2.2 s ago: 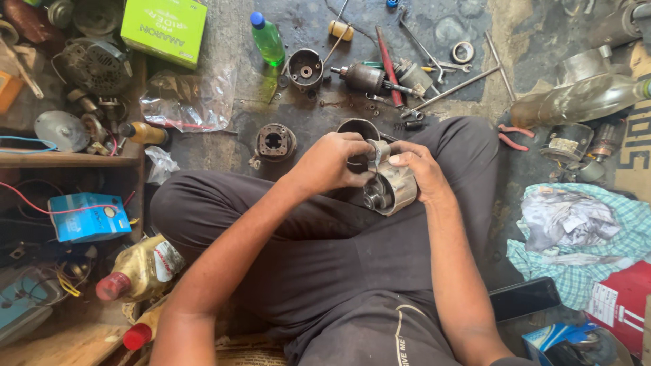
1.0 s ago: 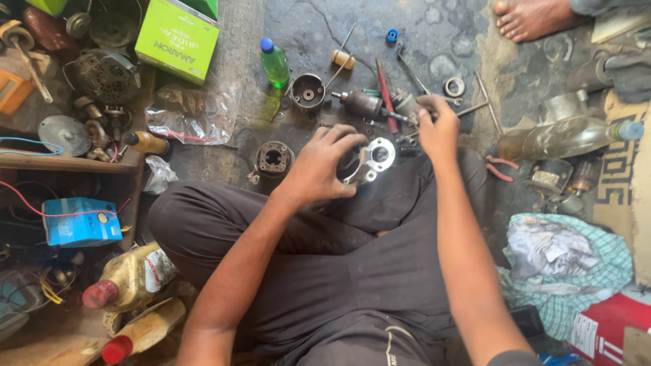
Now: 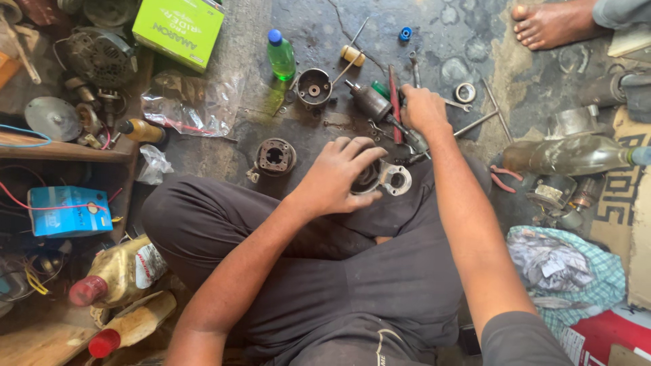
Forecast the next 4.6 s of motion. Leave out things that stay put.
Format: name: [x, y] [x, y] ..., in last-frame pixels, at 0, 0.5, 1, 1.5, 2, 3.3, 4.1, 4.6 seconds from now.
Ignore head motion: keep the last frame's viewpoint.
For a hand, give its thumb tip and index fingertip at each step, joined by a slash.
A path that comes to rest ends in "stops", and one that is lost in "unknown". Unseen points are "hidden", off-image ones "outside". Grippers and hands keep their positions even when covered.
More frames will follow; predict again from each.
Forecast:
green and yellow screwdriver: [387, 94] [506, 59] [467, 240] [448, 251] [463, 240] [457, 210] [417, 190] [481, 163]
left hand: [376, 197]/[383, 151] [375, 192]/[378, 157] [373, 193]/[381, 163] [371, 193]/[380, 164] [374, 193]/[381, 165] [369, 198]/[380, 167] [367, 192]/[384, 160] [363, 186]/[369, 158]
right hand: [406, 107]/[406, 95] [488, 72]/[504, 63] [472, 246]/[468, 225] [442, 272]/[446, 242] [459, 250]/[457, 226] [456, 225]/[448, 215] [402, 186]/[412, 168] [455, 163]/[457, 156]

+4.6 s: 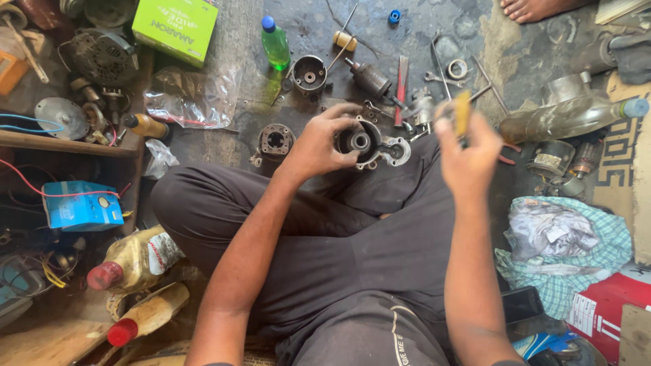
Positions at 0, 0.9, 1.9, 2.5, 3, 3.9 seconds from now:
silver starter motor housing: [370, 145] [361, 149] [404, 188] [443, 214] [436, 211] [437, 223]
green and yellow screwdriver: [462, 117] [399, 96] stops
starter pinion drive gear: [358, 141] [289, 82] [310, 124] stops
left hand: [354, 156]/[357, 128] [301, 84]/[288, 79] [378, 211]/[377, 141] [392, 245]/[401, 167] [390, 245]/[401, 166] [382, 245]/[402, 170]
right hand: [438, 123]/[440, 115] [410, 109]/[417, 95] [477, 167]/[440, 154] [428, 177]/[405, 176] [417, 178]/[402, 173] [403, 187]/[398, 176]

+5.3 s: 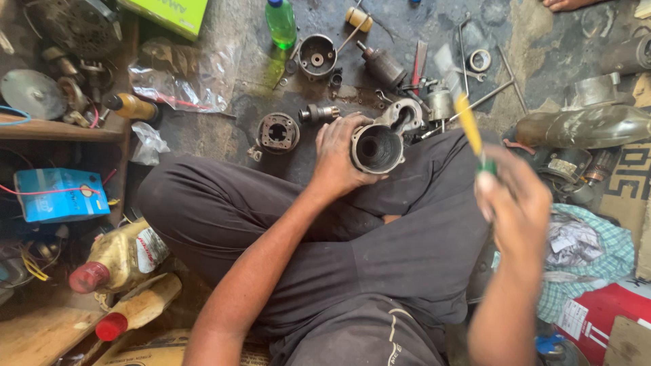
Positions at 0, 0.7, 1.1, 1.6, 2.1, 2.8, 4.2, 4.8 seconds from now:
green and yellow screwdriver: [476, 144] [423, 176] [410, 164] [409, 163] [399, 164] [393, 174] stops
left hand: [382, 175]/[366, 120] [389, 173]/[363, 124] [389, 173]/[363, 124] [389, 172]/[362, 124] [392, 172]/[363, 124] stops
right hand: [485, 180]/[485, 155] [447, 194]/[445, 176] [431, 180]/[426, 162] [429, 177]/[426, 163] [419, 182]/[415, 171] [402, 206]/[399, 182] [391, 216]/[400, 181] [391, 212]/[395, 182]

